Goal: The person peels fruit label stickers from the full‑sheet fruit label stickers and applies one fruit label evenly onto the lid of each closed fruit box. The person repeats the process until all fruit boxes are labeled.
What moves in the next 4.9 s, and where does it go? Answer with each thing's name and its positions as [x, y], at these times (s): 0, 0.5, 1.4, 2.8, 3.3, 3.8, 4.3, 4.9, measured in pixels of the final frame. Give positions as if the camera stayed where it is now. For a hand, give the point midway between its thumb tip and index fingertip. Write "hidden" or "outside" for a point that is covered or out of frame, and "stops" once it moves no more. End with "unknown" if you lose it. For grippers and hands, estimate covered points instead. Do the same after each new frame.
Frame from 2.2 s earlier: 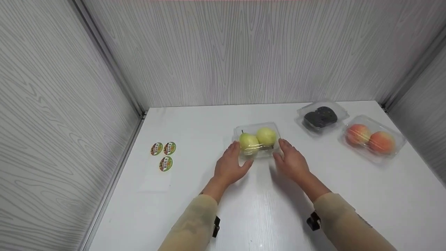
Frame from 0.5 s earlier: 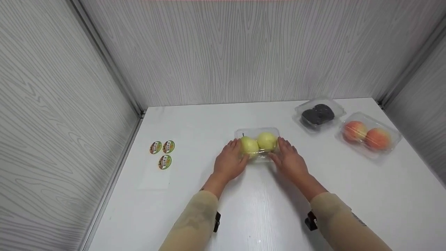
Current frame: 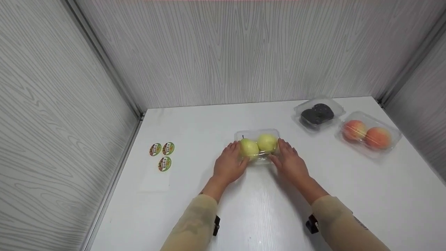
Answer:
white sheet of fruit stickers: [157, 167] [157, 167] [157, 167] [156, 166] [167, 167] [183, 166] [194, 168] [194, 167]
oval fruit label sticker: [168, 149] [168, 149] [168, 149] [168, 149] [180, 149] [189, 148] [200, 150] [201, 149]
left hand: [240, 145] [241, 147] [232, 143] [155, 165] [167, 168] [183, 169] [189, 164] [187, 144]

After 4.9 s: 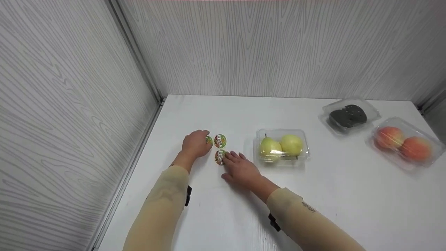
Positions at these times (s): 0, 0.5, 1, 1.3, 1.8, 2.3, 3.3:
white sheet of fruit stickers: [213, 159] [214, 159] [214, 159] [214, 159] [214, 159] [214, 159] [213, 144]
oval fruit label sticker: [220, 141] [220, 141] [220, 141] [220, 141] [220, 139] [221, 140] [214, 123]
left hand: [207, 135] [210, 134] [209, 136] [209, 136] [209, 133] [211, 129] [204, 124]

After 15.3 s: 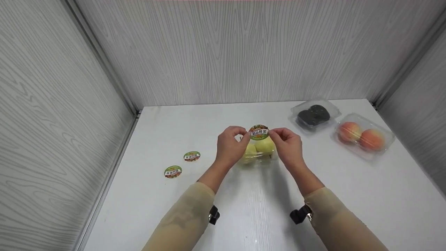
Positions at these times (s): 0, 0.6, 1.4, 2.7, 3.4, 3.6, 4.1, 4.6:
oval fruit label sticker: [259, 132] [258, 135] [257, 140] [257, 141] stops
right hand: [266, 129] [266, 132] [266, 136] stops

